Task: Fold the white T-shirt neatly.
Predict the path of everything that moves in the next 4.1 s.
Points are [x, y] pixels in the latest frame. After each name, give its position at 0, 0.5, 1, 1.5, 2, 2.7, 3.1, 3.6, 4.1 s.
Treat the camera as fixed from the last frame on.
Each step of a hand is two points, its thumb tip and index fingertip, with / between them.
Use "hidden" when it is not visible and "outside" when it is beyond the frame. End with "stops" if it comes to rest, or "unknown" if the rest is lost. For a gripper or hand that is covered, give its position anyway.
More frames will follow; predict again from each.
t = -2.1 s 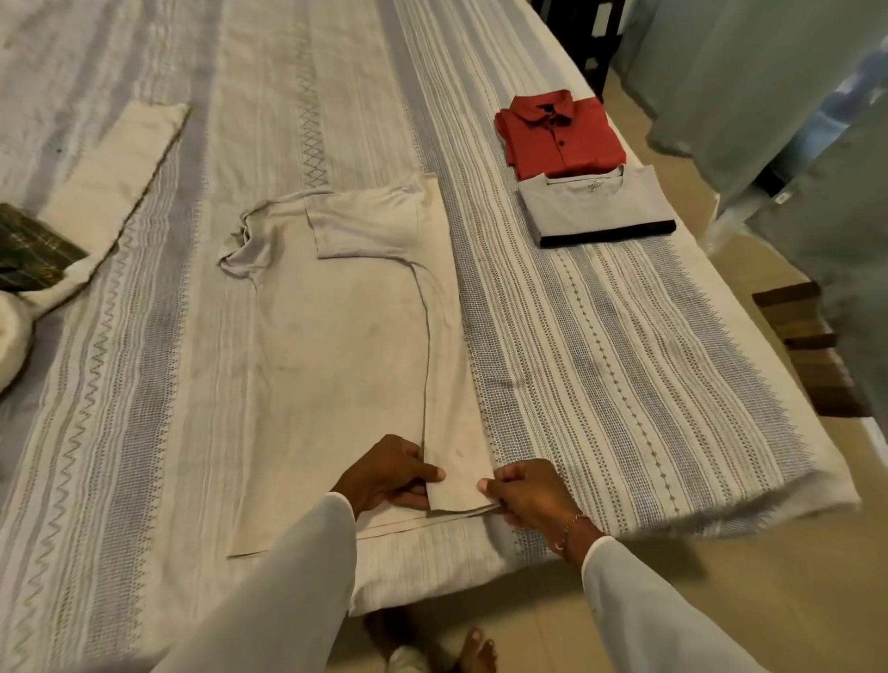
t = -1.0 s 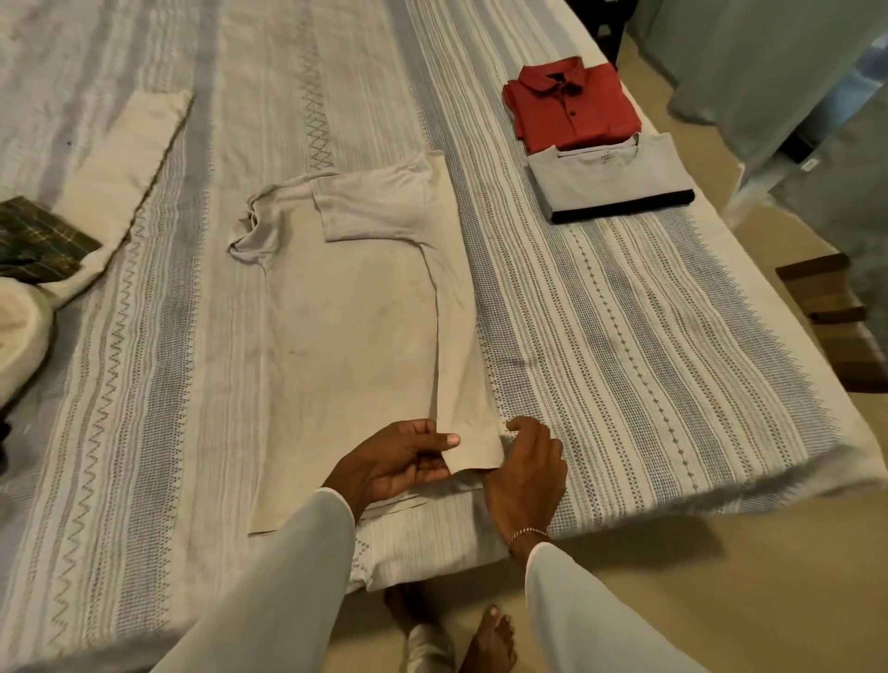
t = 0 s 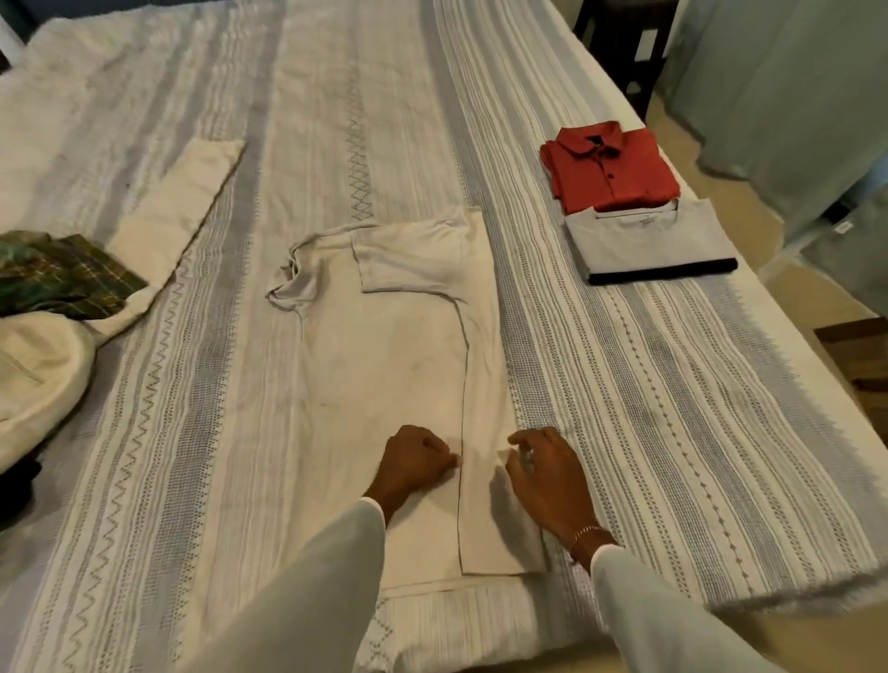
white T-shirt: [400, 389] [395, 370] [409, 368] [416, 356] [416, 348] [403, 333] [405, 337] [407, 352] [405, 355]
left hand: [457, 461]/[444, 470] [483, 342]/[471, 357] [475, 309]/[460, 323] [463, 287]/[457, 293] [413, 271]/[408, 265] [344, 213]/[365, 222] [352, 231]/[355, 230] [348, 244]/[345, 258] [346, 241]/[340, 263]
right hand: [509, 455]/[510, 443] [494, 347]/[498, 349] [495, 308]/[496, 318] [479, 288]/[491, 301] [483, 279]/[494, 276] [467, 229]/[487, 219] [467, 212]/[475, 214] [467, 233]/[483, 242] [421, 286]/[444, 293]

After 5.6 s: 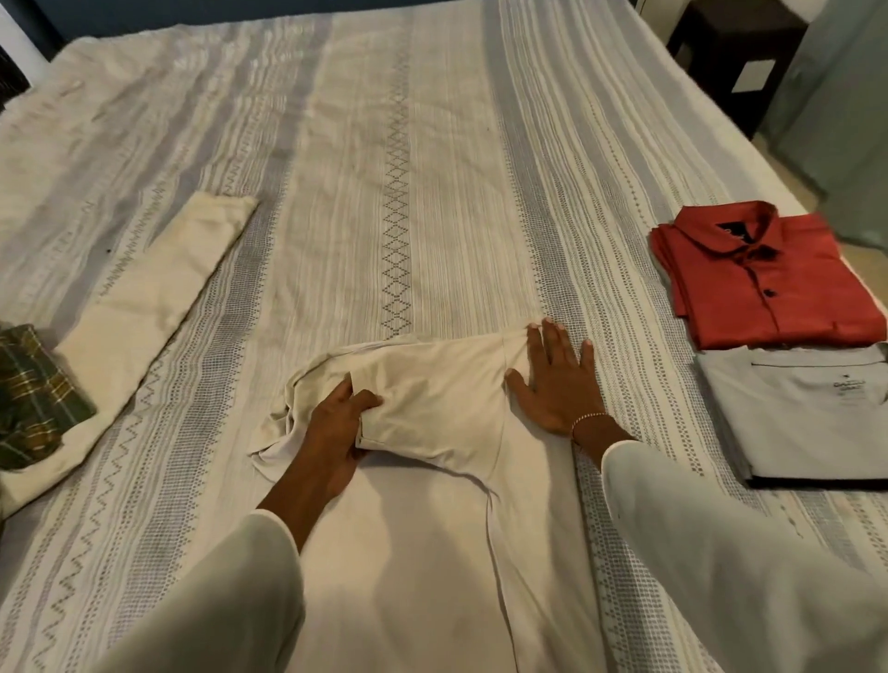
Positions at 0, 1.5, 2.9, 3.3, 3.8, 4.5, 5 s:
white T-shirt: [447, 555] [473, 557] [422, 566] [417, 565] [412, 558] [422, 560] [412, 556]
left hand: [385, 401]/[387, 379] [504, 388]/[496, 347] [178, 403]/[189, 435] [251, 451]/[223, 408] [231, 392]/[201, 396] [190, 354]/[178, 406] [175, 380]/[173, 389]
right hand: [513, 369]/[537, 326] [512, 413]/[540, 371] [296, 443]/[340, 392] [295, 405]/[309, 347] [321, 382]/[345, 340] [326, 382]/[350, 340] [194, 478]/[196, 476]

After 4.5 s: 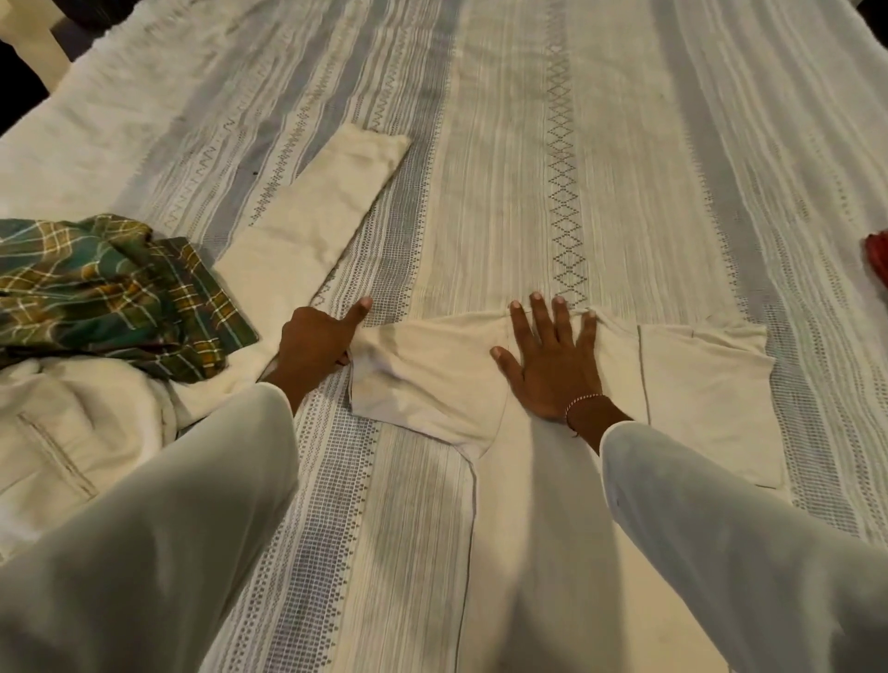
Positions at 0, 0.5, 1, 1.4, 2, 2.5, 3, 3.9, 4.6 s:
white T-shirt: [610, 555] [609, 550] [609, 548] [603, 561] outside outside outside outside outside
left hand: [370, 295]/[346, 347] [344, 319]/[341, 329] [336, 326]/[335, 326] [337, 370]/[304, 368] outside outside outside outside outside
right hand: [500, 348]/[520, 306] [372, 425]/[374, 423] [352, 453]/[355, 432] [461, 443]/[455, 438] outside outside outside outside outside

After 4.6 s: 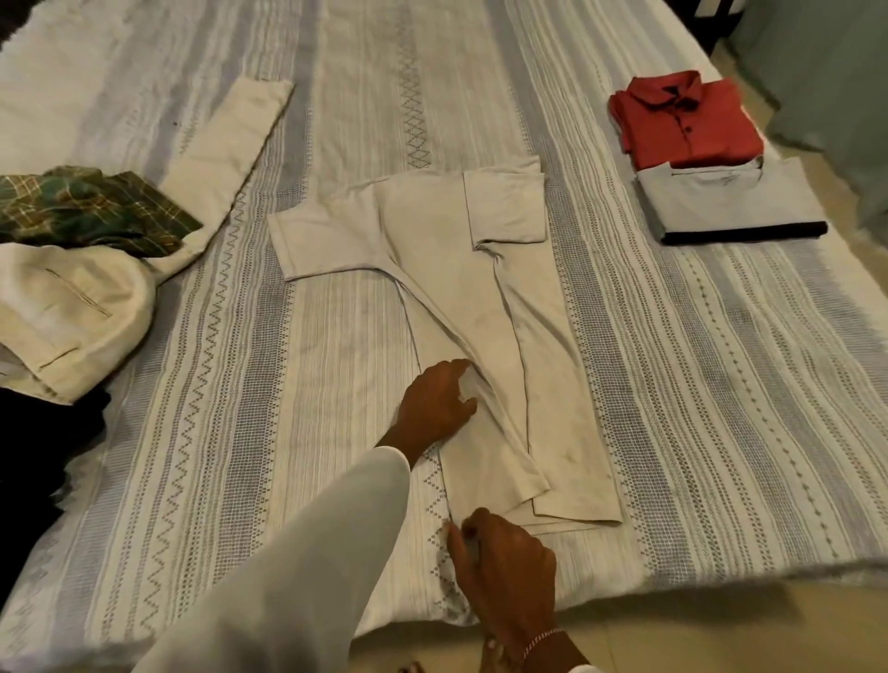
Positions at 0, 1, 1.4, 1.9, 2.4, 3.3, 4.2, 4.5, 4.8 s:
white T-shirt: [483, 333] [468, 301] [466, 288] [461, 259] [483, 282] [481, 285] [484, 285] stops
left hand: [476, 400]/[466, 361] [294, 228]/[252, 253] [300, 198]/[294, 206] [392, 122]/[408, 135] [423, 217]/[410, 195] [416, 262]/[413, 239] stops
right hand: [445, 523]/[466, 545] [386, 254]/[385, 237] [390, 224]/[390, 212] [437, 137]/[429, 138] [505, 146]/[496, 152] [438, 294]/[442, 307] [463, 277]/[469, 295] [453, 245]/[456, 258] [452, 270]/[476, 289]

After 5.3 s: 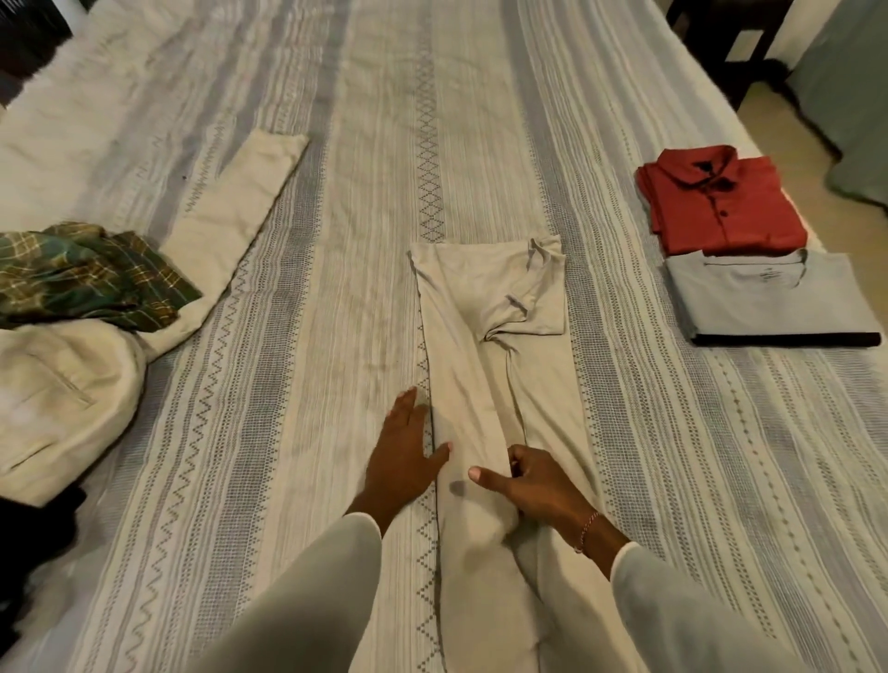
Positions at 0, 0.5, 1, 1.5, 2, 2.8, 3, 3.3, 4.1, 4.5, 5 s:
white T-shirt: [502, 409] [504, 443] [510, 473] [513, 467] [506, 439] [503, 396] [503, 389] [498, 382] [497, 374] [503, 377] [504, 381]
left hand: [448, 442]/[421, 399] [472, 573]/[438, 553] outside outside [441, 479]/[428, 482] [469, 366]/[451, 330] [445, 319]/[435, 294] [413, 257]/[416, 244] [423, 254]/[428, 241] [458, 282]/[449, 255] [491, 297]/[456, 254]
right hand: [467, 469]/[486, 474] [491, 593]/[533, 603] [518, 623]/[551, 657] [521, 646]/[554, 665] [511, 465]/[517, 462] [501, 319]/[510, 337] [514, 281]/[526, 286] [443, 292]/[452, 296] [513, 260]/[552, 255] [567, 253]/[565, 261] [595, 260]/[593, 264]

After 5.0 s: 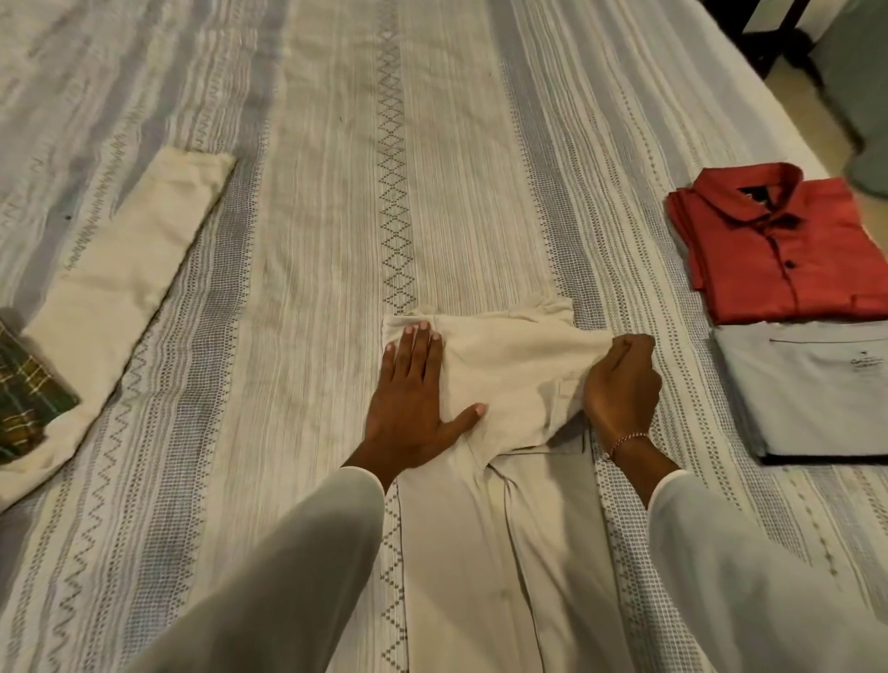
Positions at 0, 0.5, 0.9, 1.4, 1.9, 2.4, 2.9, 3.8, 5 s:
white T-shirt: [502, 530] [505, 533] [505, 534] [501, 540] [498, 537] [500, 535] [503, 555] [518, 603] outside
left hand: [481, 401]/[431, 332] [513, 474]/[452, 349] [503, 442]/[438, 348] [421, 348]/[437, 368] [404, 358]/[411, 360] [411, 363]/[390, 338] [464, 456]/[453, 423] [522, 626]/[482, 610] outside
right hand: [625, 347]/[620, 347] [581, 372]/[592, 344] [581, 384]/[584, 315] [410, 406]/[400, 384] [417, 447]/[427, 402] [432, 440]/[428, 406] [515, 473]/[517, 459] outside outside

